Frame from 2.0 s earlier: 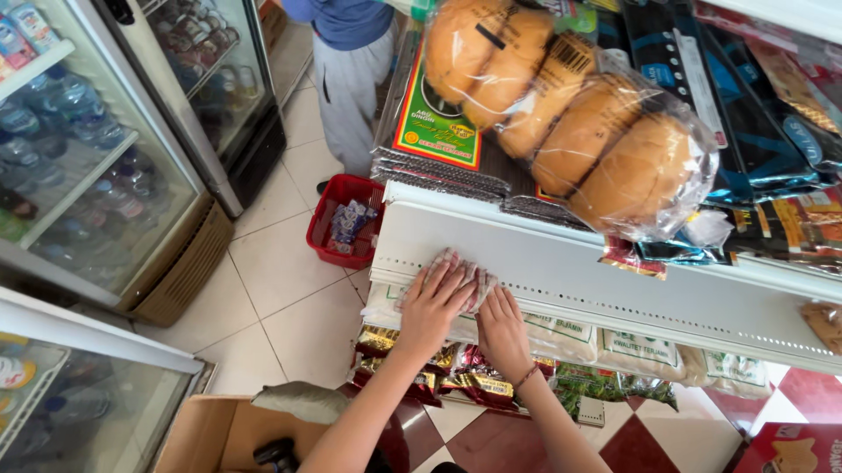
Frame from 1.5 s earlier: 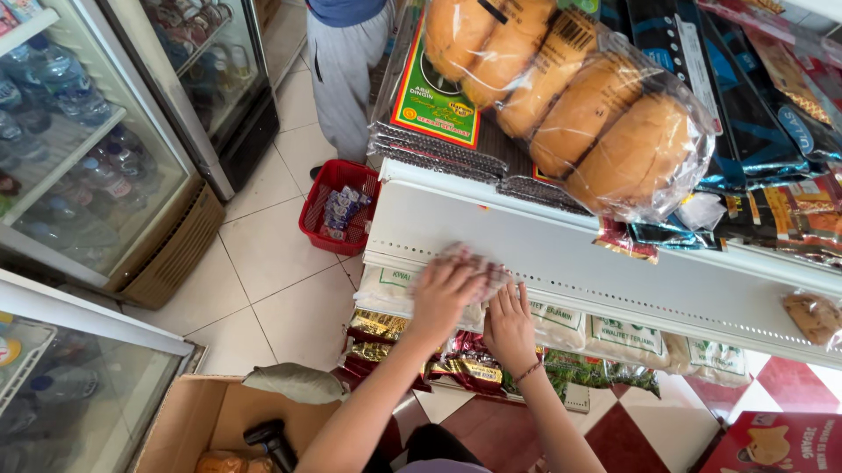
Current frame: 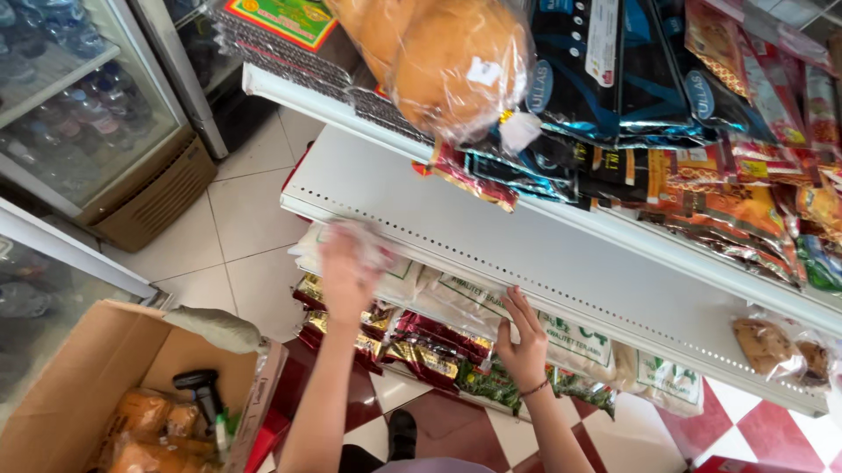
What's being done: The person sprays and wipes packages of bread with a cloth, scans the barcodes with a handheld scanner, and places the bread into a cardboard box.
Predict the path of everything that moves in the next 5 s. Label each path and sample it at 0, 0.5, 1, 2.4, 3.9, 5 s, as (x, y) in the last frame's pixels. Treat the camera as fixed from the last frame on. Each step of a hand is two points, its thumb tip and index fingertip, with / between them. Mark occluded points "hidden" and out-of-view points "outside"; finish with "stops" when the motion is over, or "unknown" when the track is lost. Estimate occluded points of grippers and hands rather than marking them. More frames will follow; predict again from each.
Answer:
red and white checked cloth: (360, 247) (347, 242) (435, 255) (398, 226) (431, 231) (530, 270)
left hand: (383, 262)/(365, 242) (360, 254)/(341, 234) (435, 273)/(449, 253) (398, 250)/(418, 220) (433, 240)/(447, 220) (533, 279)/(548, 267)
right hand: (508, 319)/(502, 297) (507, 313)/(500, 296) (483, 310)/(479, 293) (521, 301)/(534, 278) (535, 299)/(540, 282) (609, 334)/(615, 317)

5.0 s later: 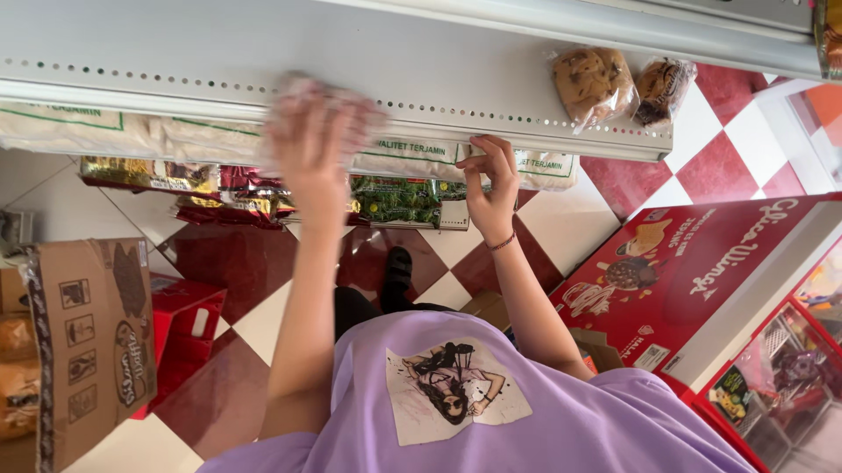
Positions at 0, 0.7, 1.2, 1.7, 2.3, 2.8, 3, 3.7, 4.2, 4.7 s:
red and white checked cloth: (326, 116) (401, 167) (463, 142) (479, 143) (567, 159) (625, 164) (667, 167) (544, 164) (216, 246) (63, 412)
left hand: (345, 126)/(345, 102) (407, 173)/(425, 149) (424, 169)/(450, 144) (437, 173)/(462, 137) (536, 175)/(555, 153) (589, 190)/(611, 166) (635, 189)/(653, 167) (516, 182)/(527, 163) (230, 247)/(229, 218) (76, 409)/(83, 387)
right hand: (473, 167)/(472, 142) (474, 170)/(470, 145) (496, 151)/(497, 151) (482, 164)/(476, 120) (558, 180)/(566, 146) (588, 199)/(615, 169) (627, 185)/(663, 166) (532, 198)/(542, 157) (276, 257)/(258, 210) (129, 362)/(119, 340)

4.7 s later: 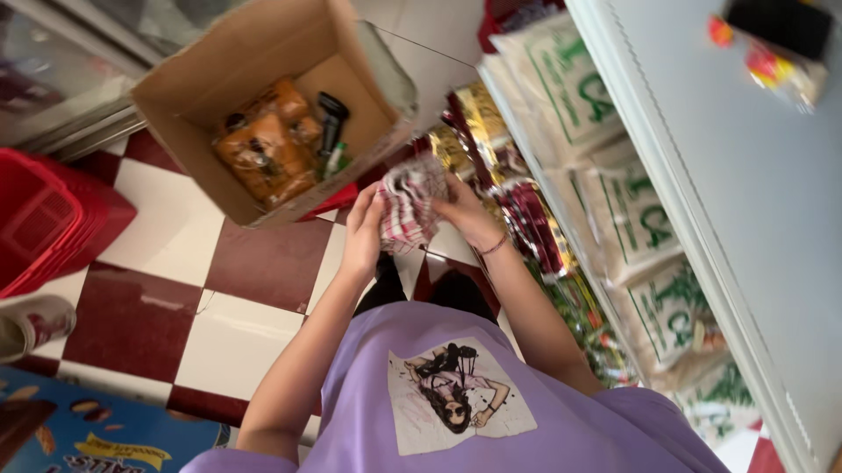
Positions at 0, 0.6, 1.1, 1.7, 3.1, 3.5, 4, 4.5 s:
red and white checked cloth: (409, 205) (343, 146) (325, 124) (309, 108) (278, 92) stops
grey-green cloth: (388, 72) (388, 72) (388, 72) (388, 72) (388, 72) (388, 72) (388, 72) (337, 46)
square BreadMart bread package: (263, 160) (263, 160) (263, 160) (296, 164) (226, 97) (263, 71) (397, 56) (399, 55)
left hand: (379, 197)/(388, 184) (330, 171)/(317, 145) (307, 138)/(297, 126) (303, 172)/(294, 135) (210, 100)/(208, 91) (176, 80)/(194, 68) (294, 39)/(299, 36) (356, 60)/(334, 60)
right hand: (428, 201)/(425, 174) (363, 147)/(364, 132) (346, 136)/(354, 115) (334, 119)/(338, 108) (325, 68)/(318, 66) (367, 100)/(319, 86) (435, 82)/(436, 71) (432, 76)/(432, 70)

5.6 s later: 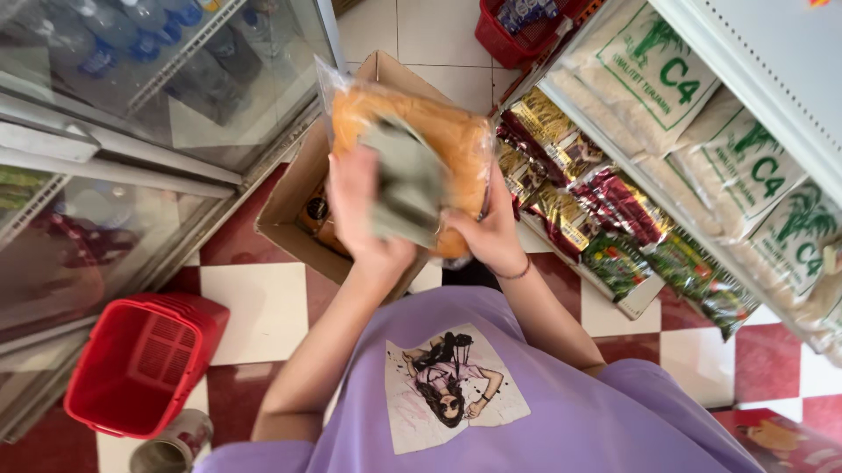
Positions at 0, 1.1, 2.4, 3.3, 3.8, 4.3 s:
grey-green cloth: (405, 181) (515, 158) (385, 171) (393, 120) (336, 55) (376, 97)
square BreadMart bread package: (414, 164) (458, 146) (444, 124) (453, 152) (469, 168) (519, 183)
left hand: (402, 198)/(369, 153) (496, 201)/(512, 150) (457, 222)/(428, 177) (416, 152)/(391, 101) (329, 48)/(364, 63) (341, 87)/(351, 90)
right hand: (455, 232)/(466, 155) (501, 173)/(508, 144) (510, 146)/(530, 106) (473, 207)/(485, 157) (513, 218)/(513, 173) (591, 193)/(566, 180)

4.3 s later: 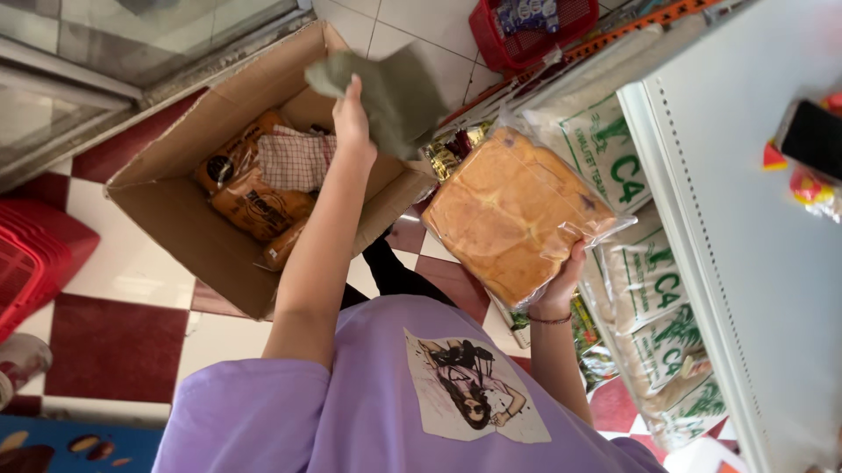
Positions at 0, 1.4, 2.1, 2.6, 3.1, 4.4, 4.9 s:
red and white checked cloth: (295, 159) (401, 146) (392, 202) (424, 259) (360, 243) (464, 193) (483, 217)
grey-green cloth: (388, 95) (423, 144) stops
square BreadMart bread package: (516, 214) (507, 211) (440, 267) (487, 214) (474, 223) (497, 286) (498, 302)
left hand: (353, 76)/(363, 78) (392, 188)/(394, 159) (432, 279)/(410, 221) (453, 343)/(453, 307) (417, 286)/(413, 252) (509, 329)/(522, 271) (527, 347)/(539, 289)
right hand: (583, 241)/(562, 221) (553, 224)/(534, 205) (453, 276)/(455, 241) (549, 262)/(514, 224) (542, 268)/(509, 228) (566, 276)/(524, 232) (560, 276)/(514, 234)

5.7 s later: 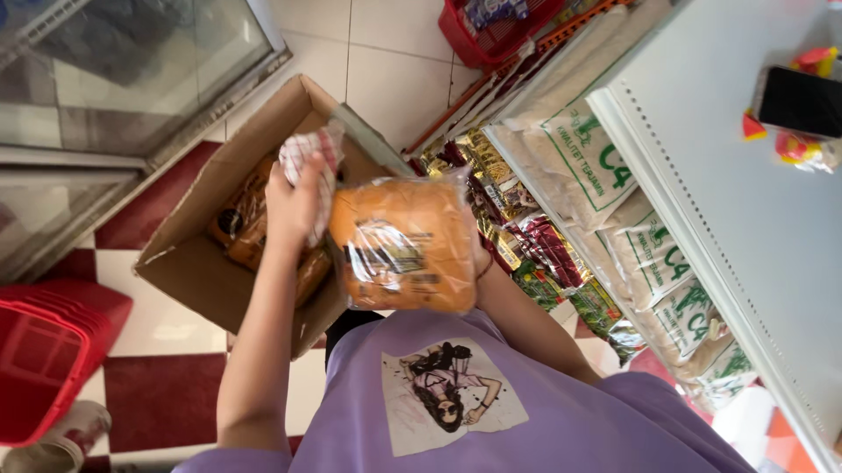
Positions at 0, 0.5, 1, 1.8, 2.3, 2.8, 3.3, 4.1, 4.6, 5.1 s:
red and white checked cloth: (311, 171) (245, 188) (293, 203) stops
square BreadMart bread package: (403, 246) (452, 206) (321, 186) (460, 184) (455, 201) (425, 193) (366, 266) (552, 307) (592, 277) (663, 243)
black handheld barcode scanner: hidden (340, 158) (340, 158) (340, 158) (340, 133) (332, 128) (317, 226) (463, 360) (568, 374) (663, 334)
left hand: (315, 159)/(303, 163) (315, 174)/(276, 160) (326, 250)/(283, 180) (351, 177)/(336, 150) (338, 155)/(330, 133) (340, 151)/(334, 147) (336, 264)/(358, 243) (470, 390)/(469, 352) (566, 403)/(576, 365) (655, 360)/(664, 326)
right hand: (446, 200)/(396, 191) (511, 187)/(468, 169) (377, 179)/(371, 150) (482, 211)/(477, 199) (479, 220)/(479, 210) (433, 220)/(456, 195) (410, 308)/(420, 259) (560, 351)/(572, 327) (596, 318)/(613, 302) (685, 295)/(683, 274)

